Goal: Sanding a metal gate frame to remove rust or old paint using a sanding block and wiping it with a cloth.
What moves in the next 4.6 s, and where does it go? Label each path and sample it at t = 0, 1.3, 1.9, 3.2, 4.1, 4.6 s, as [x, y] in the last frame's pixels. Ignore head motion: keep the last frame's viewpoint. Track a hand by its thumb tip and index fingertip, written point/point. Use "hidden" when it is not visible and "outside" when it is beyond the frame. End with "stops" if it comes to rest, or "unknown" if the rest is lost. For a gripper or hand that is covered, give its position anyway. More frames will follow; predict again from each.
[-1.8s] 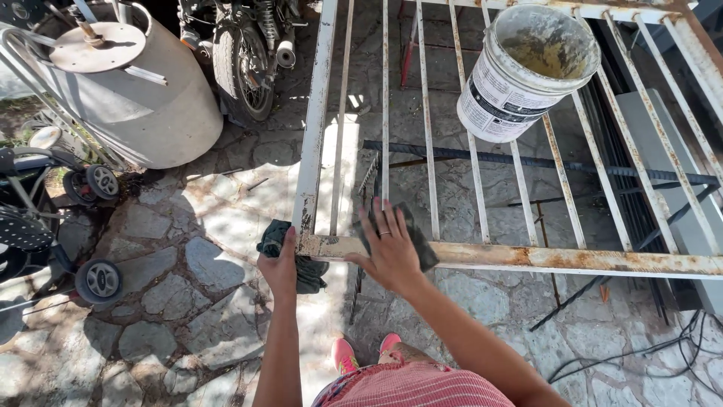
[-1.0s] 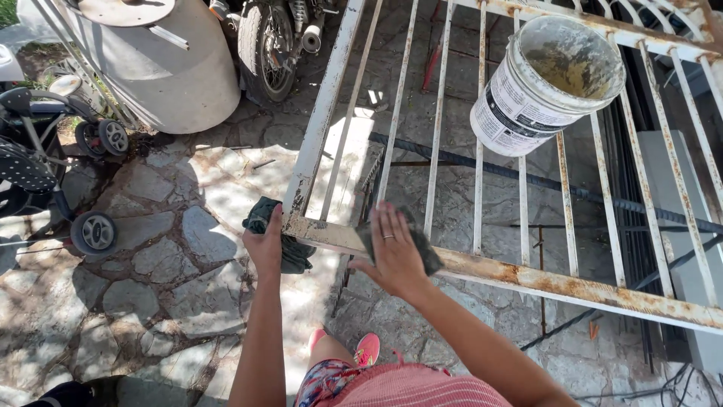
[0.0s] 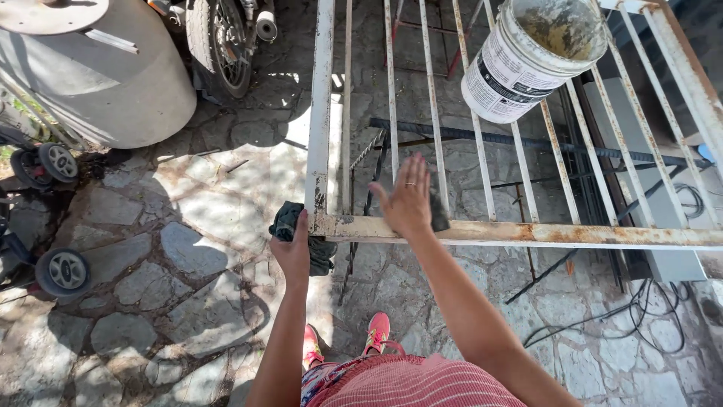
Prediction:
dark gray sandpaper sheet: [420, 213] [433, 218] [460, 208] [418, 226] [412, 236] [437, 242]
right hand: [369, 188]/[408, 162] [381, 200]/[417, 170] [416, 186]/[453, 162] [356, 222]/[394, 185] [359, 236]/[395, 198] [385, 233]/[423, 201]

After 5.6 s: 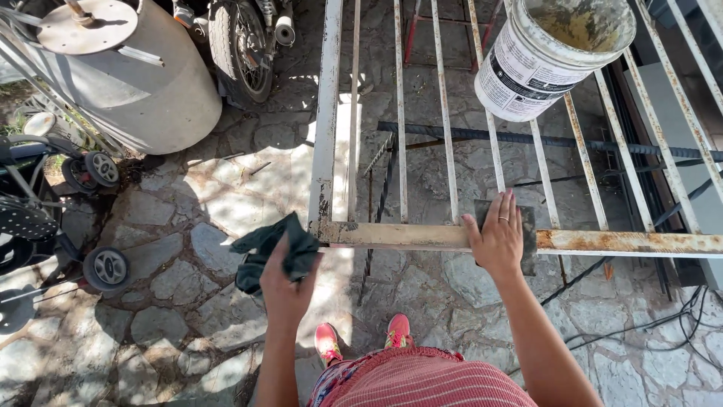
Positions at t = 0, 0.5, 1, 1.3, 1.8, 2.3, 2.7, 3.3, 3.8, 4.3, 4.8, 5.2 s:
dark gray sandpaper sheet: [505, 235] [505, 235] [506, 234] [509, 237] [511, 237] [514, 237] [512, 238] [511, 239] [509, 240] [551, 232] [505, 251] [590, 204]
dark green cloth: [277, 251] [331, 231] [264, 273] [304, 254] [422, 241] [410, 245] [318, 244] [352, 253] [345, 246] [327, 239] [327, 236] [332, 232]
left hand: [321, 254]/[301, 234] [377, 256]/[372, 219] [245, 261]/[247, 258] [357, 260]/[326, 235] [466, 263]/[455, 230] [458, 259]/[448, 232] [358, 247]/[340, 230] [372, 248]/[351, 232] [362, 242]/[344, 224] [358, 243]/[336, 224] stops
right hand: [459, 215]/[497, 195] [462, 214]/[497, 194] [461, 216]/[496, 194] [461, 219]/[496, 194] [469, 217]/[496, 193] [470, 218]/[496, 192] [466, 223]/[492, 194] [466, 225]/[494, 196] [459, 225]/[489, 198] [506, 205]/[540, 198] [459, 253]/[477, 215] [644, 164]/[584, 154]

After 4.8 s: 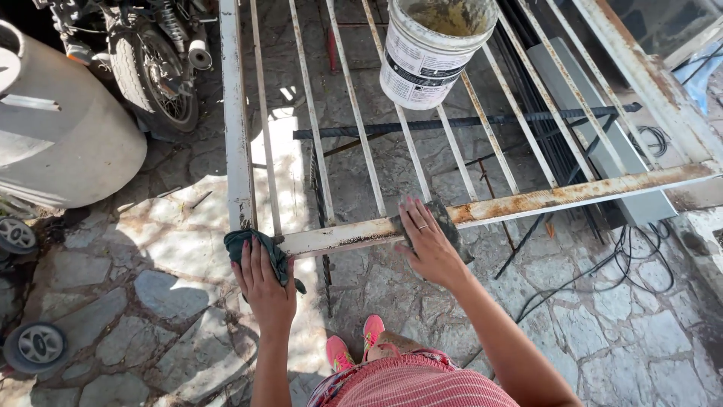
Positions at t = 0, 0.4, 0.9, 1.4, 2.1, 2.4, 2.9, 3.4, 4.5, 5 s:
dark gray sandpaper sheet: [433, 234] [483, 176] outside outside outside outside [357, 52] [331, 238] [334, 239] [318, 255]
dark green cloth: [259, 258] [263, 252] [264, 251] [269, 250] [270, 255] [266, 254] [255, 274] [246, 281] [244, 273] [247, 275]
left hand: [292, 259]/[265, 242] [294, 259]/[265, 240] [290, 251]/[266, 241] [293, 246]/[268, 236] [294, 250]/[269, 239] [295, 252]/[271, 242] [226, 263]/[218, 268] [238, 249]/[244, 262] [236, 254]/[249, 261] [232, 260]/[243, 260]
right hand: [392, 246]/[401, 206] [516, 132]/[469, 131] outside [416, 20]/[416, 26] [429, 31]/[418, 26] outside [382, 49]/[381, 55] [363, 254]/[347, 252] [296, 235]/[325, 198] [284, 264]/[289, 222]

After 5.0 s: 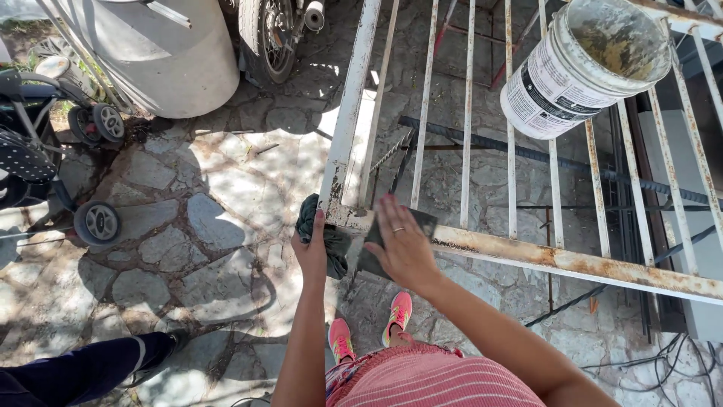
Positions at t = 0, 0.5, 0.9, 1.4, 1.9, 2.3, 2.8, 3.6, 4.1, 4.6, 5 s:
dark gray sandpaper sheet: [396, 243] [397, 237] [393, 246] [415, 264] [447, 254] [436, 247] [432, 262] [431, 253] [453, 253] [413, 247] [410, 237]
left hand: [316, 217]/[321, 220] [319, 217]/[321, 215] [319, 215]/[321, 215] [317, 220]/[320, 224] [319, 223]/[317, 228] [317, 222]/[308, 226] [316, 223]/[308, 229] [318, 218]/[323, 226] [320, 223]/[318, 223] [320, 224]/[319, 224] [325, 213]/[328, 232]
right hand: [363, 239]/[380, 202] [360, 240]/[377, 201] [353, 250]/[374, 208] [374, 267]/[407, 222] [397, 254]/[436, 215] [390, 252]/[428, 213] [392, 276]/[417, 223] [403, 262]/[407, 227] [415, 253]/[425, 220] [386, 255]/[395, 217] [372, 245]/[402, 202]

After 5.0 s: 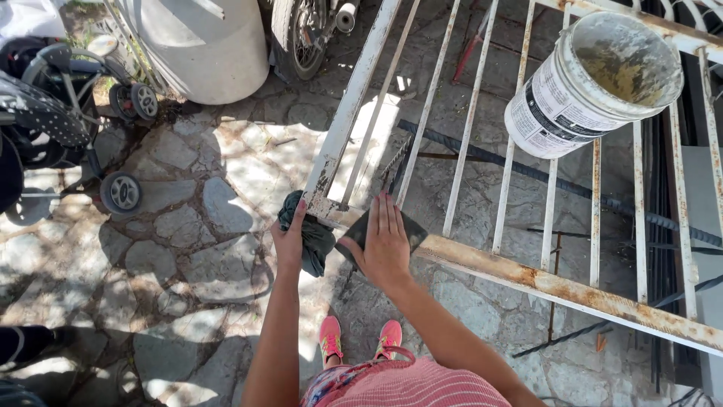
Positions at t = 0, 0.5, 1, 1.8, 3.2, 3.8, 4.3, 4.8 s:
dark gray sandpaper sheet: [382, 239] [399, 259] [421, 274] [450, 284] [392, 251] [328, 239] [313, 233] [325, 231]
dark green cloth: [307, 232] [303, 236] [310, 243] [316, 242] [295, 230] stops
left hand: [303, 206]/[306, 225] [306, 199]/[299, 214] [306, 199]/[300, 221] [308, 198]/[301, 220] [306, 189]/[291, 216] [299, 199]/[303, 206] [301, 194]/[306, 201] [301, 192]/[298, 203]
right hand: [343, 242]/[380, 203] [360, 253]/[406, 217] [373, 268]/[417, 232] [397, 291]/[439, 245] [357, 244]/[397, 219] [294, 242]/[318, 204] [285, 239]/[306, 202] [294, 234]/[310, 197]

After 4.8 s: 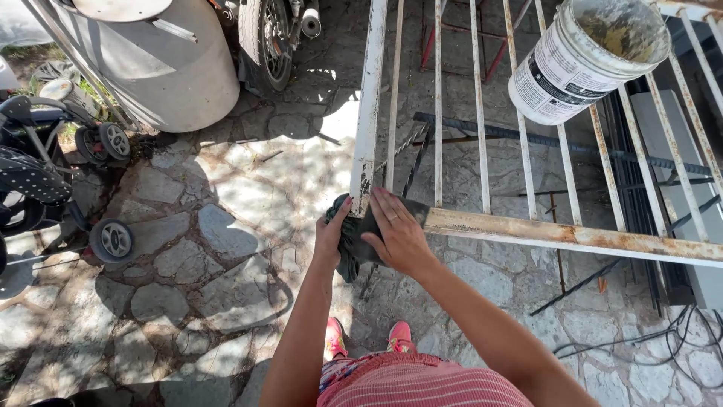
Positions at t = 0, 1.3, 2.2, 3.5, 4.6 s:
right hand: [360, 240]/[367, 201] [360, 267]/[363, 215] [364, 260]/[370, 207] [363, 261]/[368, 210] [358, 249]/[378, 195]

